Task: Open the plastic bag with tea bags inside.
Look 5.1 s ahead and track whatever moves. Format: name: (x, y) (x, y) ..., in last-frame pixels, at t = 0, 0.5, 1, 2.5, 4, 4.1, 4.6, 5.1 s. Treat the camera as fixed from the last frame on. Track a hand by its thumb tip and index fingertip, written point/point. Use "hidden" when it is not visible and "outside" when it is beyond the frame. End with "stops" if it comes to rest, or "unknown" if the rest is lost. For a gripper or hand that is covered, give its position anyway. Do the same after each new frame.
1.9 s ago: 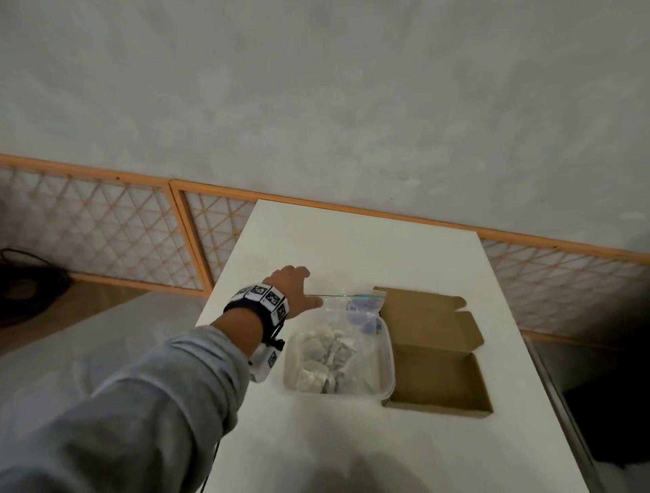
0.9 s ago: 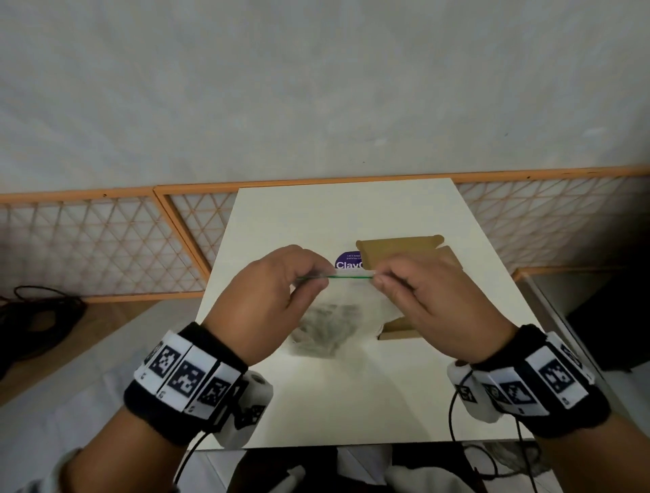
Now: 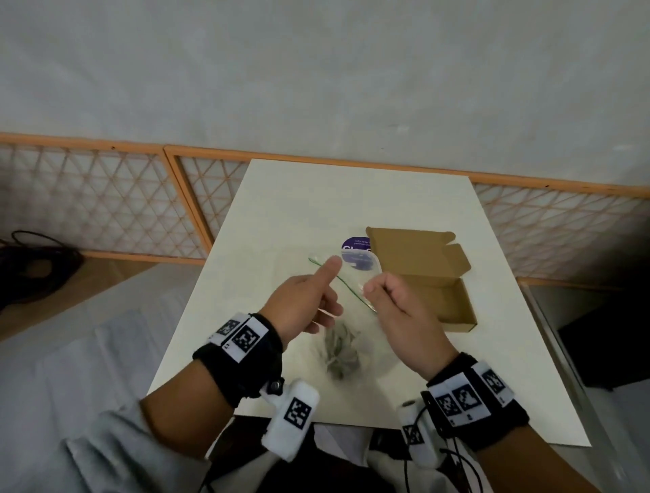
left hand: (339, 259)/(335, 299) (332, 283)/(340, 297) (348, 299)/(339, 309) (341, 309)/(326, 323) (302, 302)/(292, 307) (304, 305)/(308, 307) (296, 291)/(294, 302) (317, 315)/(308, 324)
right hand: (371, 285)/(369, 299) (355, 286)/(356, 302) (350, 292)/(347, 303) (352, 291)/(362, 301) (372, 318)/(349, 315) (373, 316)/(341, 316) (382, 306)/(357, 313) (346, 318)/(345, 312)

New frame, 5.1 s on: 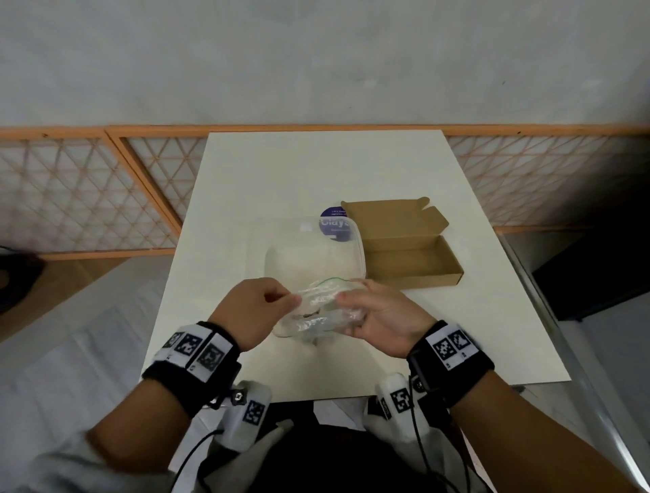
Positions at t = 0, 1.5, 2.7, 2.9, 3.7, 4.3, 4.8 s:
clear zip bag of tea bags: (319, 311) (316, 308) (321, 327) (318, 326) (322, 330) (322, 325) (328, 323)
left hand: (299, 297)/(292, 308) (281, 291)/(302, 288) (287, 304)/(286, 311) (281, 300)/(283, 304) (292, 324)/(287, 321) (284, 319)/(280, 312) (298, 307)/(302, 317)
right hand: (331, 297)/(329, 289) (361, 275)/(354, 293) (355, 301)/(352, 307) (352, 304)/(343, 306) (350, 326)/(356, 322) (353, 328)/(351, 325) (359, 305)/(345, 302)

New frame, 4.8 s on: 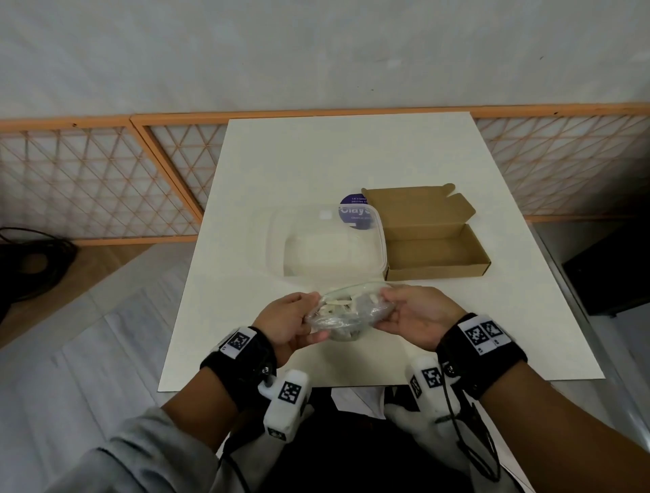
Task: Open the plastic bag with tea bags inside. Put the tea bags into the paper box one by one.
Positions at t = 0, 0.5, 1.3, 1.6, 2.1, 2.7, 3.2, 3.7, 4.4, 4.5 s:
clear zip bag of tea bags: (348, 312) (340, 314) (353, 320) (346, 316) (343, 310) (337, 316) stops
brown cardboard box: (427, 230) (427, 230) (427, 230) (424, 230) (435, 265) stops
white tea bag with string: hidden hidden hidden hidden hidden hidden (353, 298) (342, 283) (332, 270) (330, 268)
left hand: (319, 295)/(323, 305) (302, 290)/(303, 305) (333, 323)/(328, 326) (329, 319)/(324, 328) (324, 322)/(318, 330) (327, 334)/(326, 335) (329, 301)/(327, 299) (338, 270)/(337, 256) (338, 263)/(338, 247) (336, 257)/(337, 250)
right hand: (380, 294)/(365, 291) (372, 296)/(367, 300) (380, 288)/(389, 292) (428, 275)/(420, 261) (424, 319)/(424, 327) (353, 297)/(337, 284) (356, 283)/(363, 283) (354, 278)/(353, 271) (338, 263)/(338, 265) (334, 262)/(337, 265)

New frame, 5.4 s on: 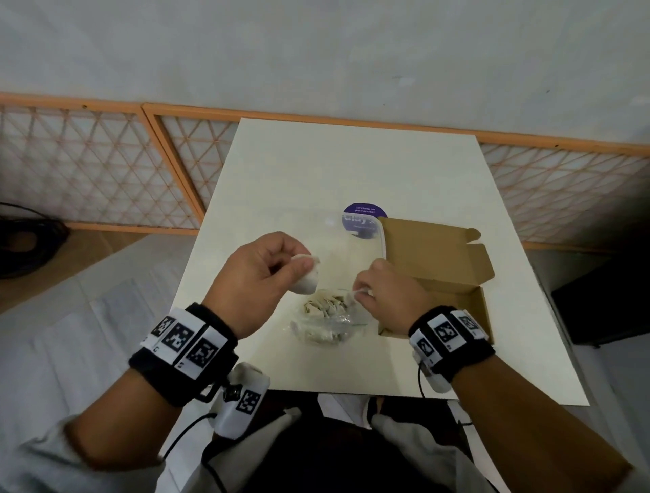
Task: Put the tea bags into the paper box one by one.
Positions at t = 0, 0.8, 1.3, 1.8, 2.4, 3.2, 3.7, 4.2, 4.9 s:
clear zip bag of tea bags: (328, 317) (328, 317) (328, 317) (328, 317) (328, 317) (328, 317) (347, 312) stops
white tea bag with string: (304, 275) (352, 253) (345, 268) (375, 259) (378, 263) (398, 231) (429, 263) (394, 286) (393, 281)
left hand: (309, 259)/(307, 262) (355, 237)/(350, 242) (352, 265)/(345, 269) (383, 252)/(379, 248) (384, 256)/(383, 250) (402, 219)/(400, 217) (332, 292)/(331, 300) (326, 309)/(319, 307) (327, 308)/(320, 306)
right hand: (357, 288)/(356, 292) (372, 240)/(373, 249) (390, 226)/(393, 237) (394, 224)/(390, 241) (393, 221)/(380, 217) (404, 234)/(403, 239) (432, 264)/(435, 272) (398, 290)/(401, 296) (397, 280)/(393, 262)

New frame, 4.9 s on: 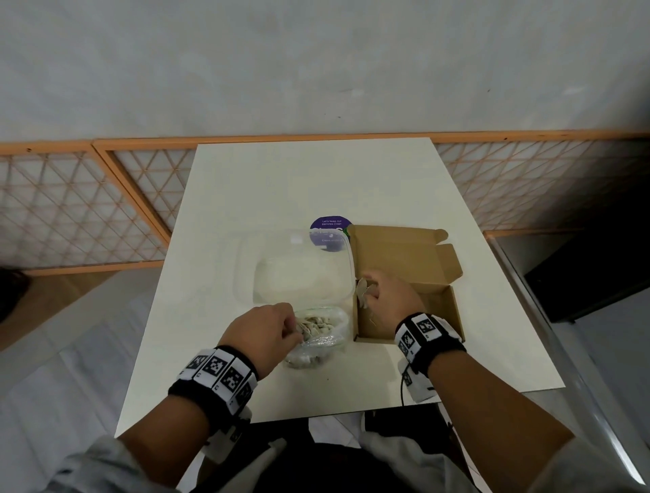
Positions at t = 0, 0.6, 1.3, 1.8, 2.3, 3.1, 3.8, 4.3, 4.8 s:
clear zip bag of tea bags: (318, 335) (317, 335) (316, 336) (313, 336) (303, 347) stops
white tea bag with string: (364, 293) (363, 300) (367, 299) (361, 306) stops
white tea bag with string: hidden hidden hidden hidden (298, 324) (310, 291) (322, 304) (294, 291) (256, 304)
left hand: (298, 331)/(292, 329) (300, 332)/(294, 330) (299, 333)/(294, 330) (294, 319)/(286, 311) (290, 320)/(290, 322) (318, 299)/(312, 292) (306, 294)/(303, 307) (299, 296)/(299, 292) (257, 293)/(256, 305)
right hand: (367, 291)/(362, 272) (366, 285)/(365, 289) (367, 289)/(382, 303) (372, 275)/(385, 287) (300, 314)/(305, 317) (319, 283)/(322, 298) (327, 281)/(315, 282) (297, 287)/(293, 283) (320, 308)/(341, 320)

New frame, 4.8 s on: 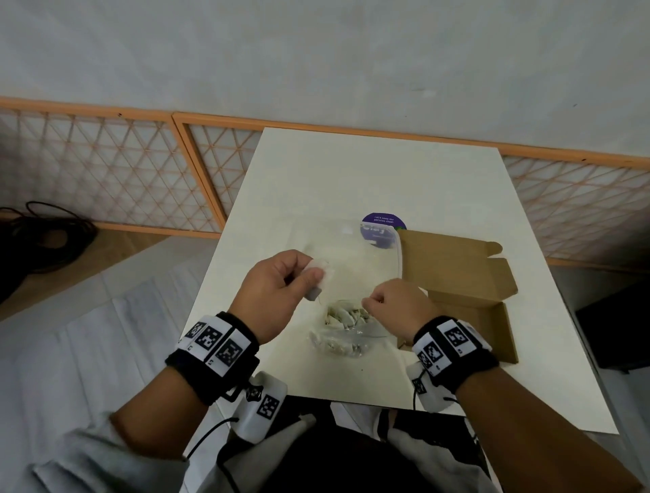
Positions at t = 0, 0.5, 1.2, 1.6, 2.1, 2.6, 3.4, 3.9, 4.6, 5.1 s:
white tea bag with string: (315, 282) (319, 289) (348, 309) (357, 307) (367, 306) (336, 298) (362, 308) (378, 289) (371, 264) (355, 277)
white tea bag with string: hidden hidden (370, 348) (384, 376) stops
left hand: (317, 271)/(315, 282) (320, 278)/(317, 290) (350, 307)/(347, 311) (369, 306)/(366, 311) (375, 303)/(374, 306) (340, 293)/(338, 299) (370, 308)/(372, 310) (375, 287)/(375, 290) (370, 254)/(372, 265) (360, 267)/(362, 258)
right hand: (367, 300)/(388, 314) (356, 304)/(359, 313) (369, 294)/(369, 296) (377, 272)/(377, 275) (407, 231)/(402, 235) (410, 236)/(401, 224) (429, 241)/(420, 237) (389, 273)/(382, 272) (394, 244)/(384, 253) (387, 265)/(382, 267)

